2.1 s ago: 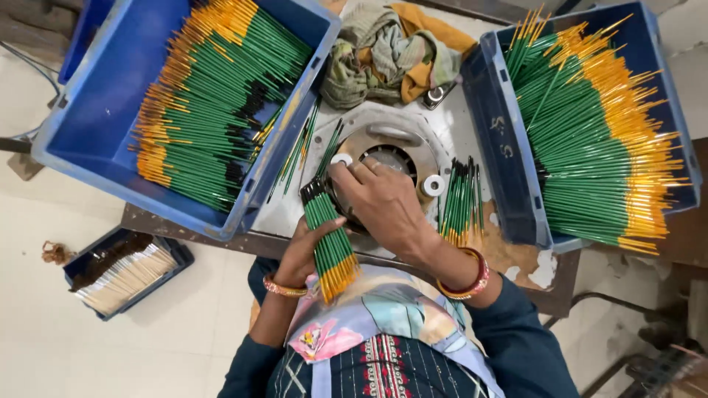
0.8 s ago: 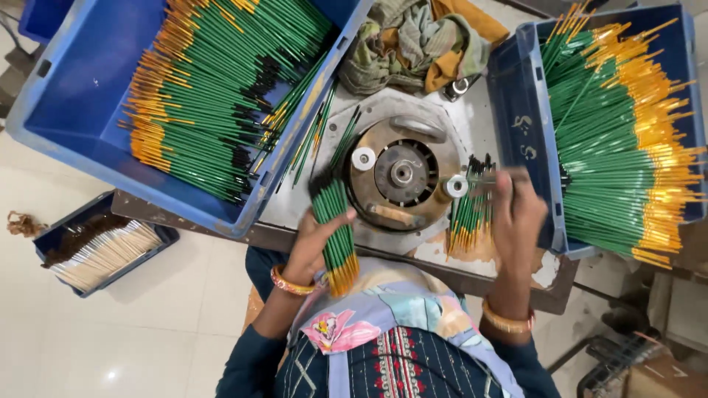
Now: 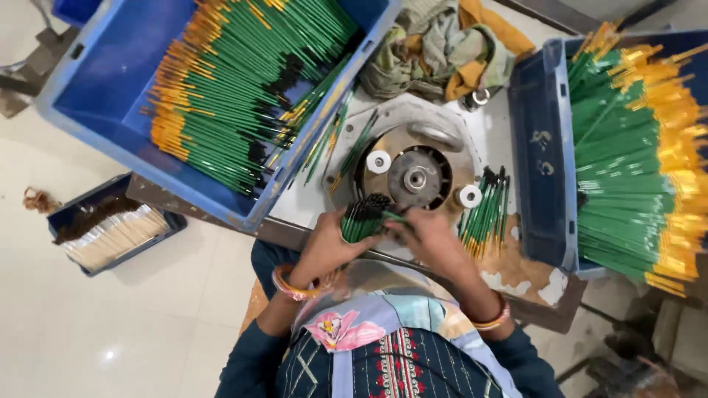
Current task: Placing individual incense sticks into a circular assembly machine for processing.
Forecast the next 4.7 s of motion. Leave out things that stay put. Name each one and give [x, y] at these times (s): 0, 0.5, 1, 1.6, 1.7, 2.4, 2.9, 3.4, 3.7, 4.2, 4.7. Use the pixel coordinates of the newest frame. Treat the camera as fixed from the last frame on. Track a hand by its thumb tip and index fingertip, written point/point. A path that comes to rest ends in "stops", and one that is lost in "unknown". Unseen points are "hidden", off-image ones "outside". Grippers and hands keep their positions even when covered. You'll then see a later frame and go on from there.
bundle of green sticks with yellow ends: [361, 224] [337, 246] [340, 227] [352, 225] [342, 233] [355, 225] [340, 244] [347, 221] [337, 243] [346, 223] [342, 241]
small bunch of green sticks: [395, 218] [423, 182] [441, 181] [391, 222] [457, 211] [391, 220] [422, 184] [461, 187] [420, 182] [453, 186] [443, 198]
left hand: [376, 243]/[371, 221] [353, 231]/[351, 222] [360, 221]/[360, 213] [367, 243]/[365, 223] [365, 228]/[362, 218] [376, 237]/[372, 224] [351, 226]/[349, 218] [369, 214]/[365, 206] [350, 225]/[348, 215] [368, 217]/[367, 207] [363, 232]/[358, 221]
right hand: [413, 220]/[417, 217] [423, 183]/[425, 179] [440, 195]/[436, 185] [409, 220]/[411, 221] [433, 213]/[426, 208] [410, 222]/[413, 212] [428, 193]/[432, 171] [442, 200]/[446, 186] [429, 193]/[431, 169] [437, 200]/[444, 184] [420, 199]/[422, 183]

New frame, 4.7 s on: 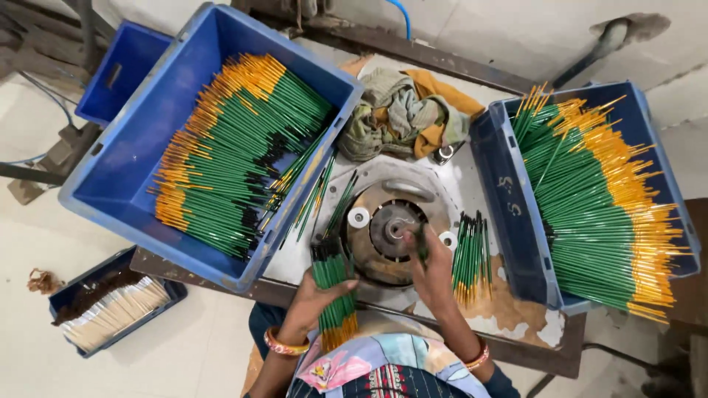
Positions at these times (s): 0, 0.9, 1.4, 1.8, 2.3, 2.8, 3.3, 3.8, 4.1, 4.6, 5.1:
bundle of green sticks with yellow ends: [334, 292] [338, 283] [331, 292] [349, 275] [332, 291] [337, 274] [337, 292] [340, 276] [333, 273] [333, 289] [327, 286]
small bunch of green sticks: [421, 243] [380, 258] [403, 226] [380, 268] [405, 228] [448, 231] [413, 232] [390, 255] [423, 224] [422, 238] [405, 228]
left hand: [353, 281]/[348, 271] [358, 287]/[356, 267] [342, 277]/[343, 267] [367, 286]/[366, 268] [342, 274]/[341, 263] [358, 263]/[355, 258] [353, 282]/[350, 269] [364, 284]/[359, 273] [348, 259]/[348, 253] [351, 282]/[347, 268] [343, 270]/[338, 263]
right hand: [401, 245]/[401, 231] [395, 262]/[390, 245] [412, 238]/[415, 218] [387, 271]/[390, 261] [411, 238]/[411, 219] [420, 245]/[421, 231] [409, 238]/[411, 219] [390, 262]/[395, 243] [417, 240]/[421, 223] [399, 241]/[404, 226] [414, 244]/[420, 216]

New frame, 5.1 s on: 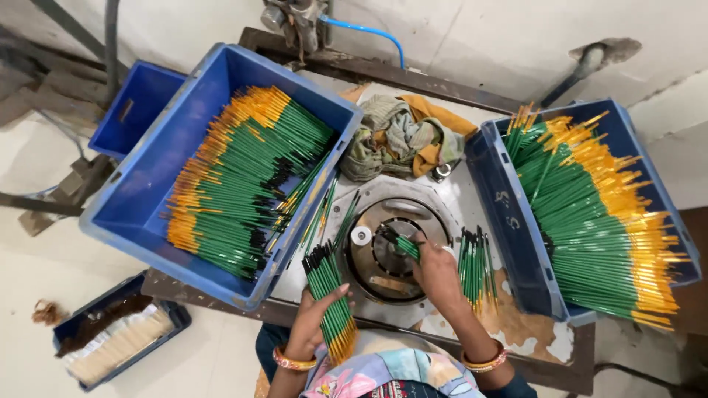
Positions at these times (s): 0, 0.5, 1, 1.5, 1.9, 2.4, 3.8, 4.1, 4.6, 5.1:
bundle of green sticks with yellow ends: [330, 303] [347, 291] [331, 311] [338, 295] [330, 302] [342, 298] [346, 292] [344, 295] [349, 293] [334, 293]
small bunch of green sticks: [405, 245] [385, 281] [406, 243] [442, 245] [407, 237] [410, 242] [390, 273] [412, 244] [416, 262] [396, 245]
left hand: [345, 287]/[341, 280] [366, 298]/[364, 287] [343, 292]/[339, 287] [353, 280]/[353, 275] [344, 291]/[343, 282] [356, 276]/[354, 271] [366, 300]/[363, 285] [360, 282]/[360, 274] [368, 296]/[364, 281] [351, 284]/[348, 277]
right hand: [415, 261]/[419, 233] [391, 283]/[391, 270] [411, 254]/[412, 236] [414, 259]/[418, 249] [407, 249]/[410, 235] [419, 255]/[421, 236] [394, 274]/[397, 258] [421, 258]/[420, 240] [399, 263]/[406, 253] [405, 260]/[406, 236]

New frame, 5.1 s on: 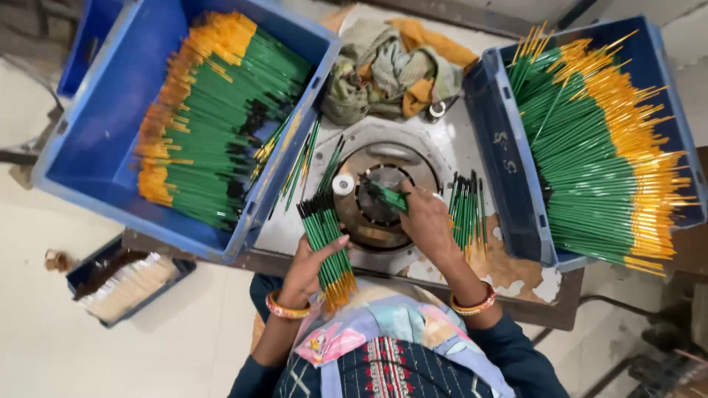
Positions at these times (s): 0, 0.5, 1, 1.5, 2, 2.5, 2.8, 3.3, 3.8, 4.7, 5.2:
bundle of green sticks with yellow ends: [327, 252] [349, 245] [334, 266] [330, 240] [333, 258] [358, 253] [334, 256] [319, 266] [307, 255] [288, 256] [287, 258]
small bunch of green sticks: [391, 198] [387, 238] [394, 204] [439, 204] [410, 191] [394, 244] [411, 206] [410, 199] [444, 227] [538, 140] hidden
left hand: [344, 241]/[341, 234] [368, 253]/[366, 234] [346, 253]/[345, 242] [350, 241]/[347, 225] [348, 254]/[348, 241] [372, 267]/[370, 246] [347, 247]/[345, 237] [332, 243]/[332, 237] [317, 230]/[314, 232] [298, 231]/[296, 227] [294, 231]/[293, 228]
right hand: [400, 213]/[400, 187] [388, 240]/[394, 228] [403, 212]/[404, 195] [406, 224]/[405, 210] [400, 206]/[402, 188] [401, 247]/[400, 236] [418, 217]/[419, 195] [404, 209]/[414, 182] [441, 234]/[437, 217] [530, 142]/[540, 133] [520, 134]/[517, 123]

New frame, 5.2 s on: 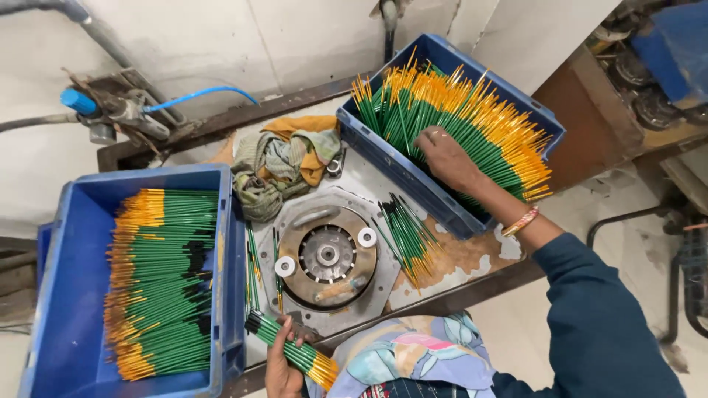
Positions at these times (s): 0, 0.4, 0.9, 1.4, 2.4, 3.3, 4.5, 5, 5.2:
bundle of green sticks with yellow ends: [292, 348] [280, 344] [290, 342] [265, 324] hidden hidden hidden hidden hidden
thick bundle of green sticks with yellow ends: hidden hidden hidden hidden [186, 258] [185, 278] [309, 324] [337, 340] [331, 340]
left hand: [288, 320]/[288, 318] [277, 320]/[276, 318] [284, 318]/[284, 319] [272, 312]/[260, 294] [194, 252]/[194, 244] [199, 283]/[177, 264] [309, 305]/[292, 272] [341, 322]/[332, 299] [337, 321]/[322, 303]
right hand: [426, 150]/[419, 143] [410, 131]/[416, 122] [407, 122]/[414, 113] [464, 172]/[465, 171] [514, 161]/[512, 161] [483, 181]/[481, 182] [266, 254]/[260, 244] [297, 319]/[292, 298] [338, 306]/[343, 293]

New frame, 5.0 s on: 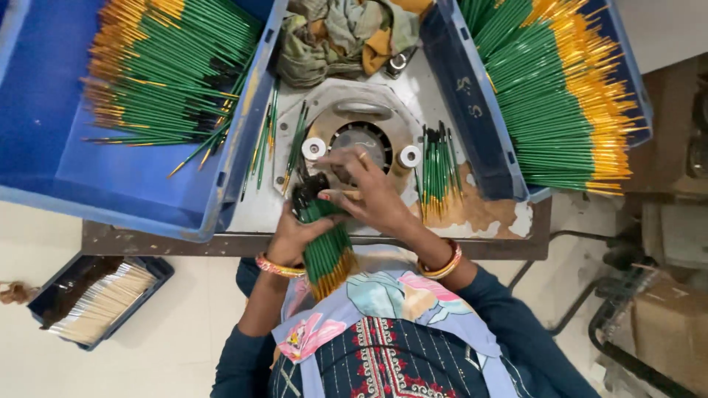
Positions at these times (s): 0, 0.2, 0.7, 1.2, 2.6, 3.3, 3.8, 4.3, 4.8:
thick bundle of green sticks with yellow ends: [323, 238] [314, 236] [299, 244] [303, 233] [303, 245] [304, 243] [302, 236] [300, 248] [309, 219]
small bunch of green sticks: hidden hidden [371, 153] [373, 182] [373, 151] [383, 153] [376, 173] [367, 154] [347, 201]
left hand: [333, 222]/[329, 196] [328, 220]/[315, 196] [305, 212]/[301, 206] [323, 226]/[309, 190] [312, 216]/[307, 195] [319, 216]/[301, 183] [322, 219]/[308, 186] [313, 227]/[306, 202] [333, 228]/[327, 195]
right hand: [314, 204]/[312, 179] [339, 205]/[346, 195] [378, 158]/[380, 151] [356, 174]/[353, 169] [378, 161]/[378, 145] [380, 160]/[380, 152] [364, 171]/[358, 163] [372, 164]/[371, 148] [347, 215]/[346, 203]

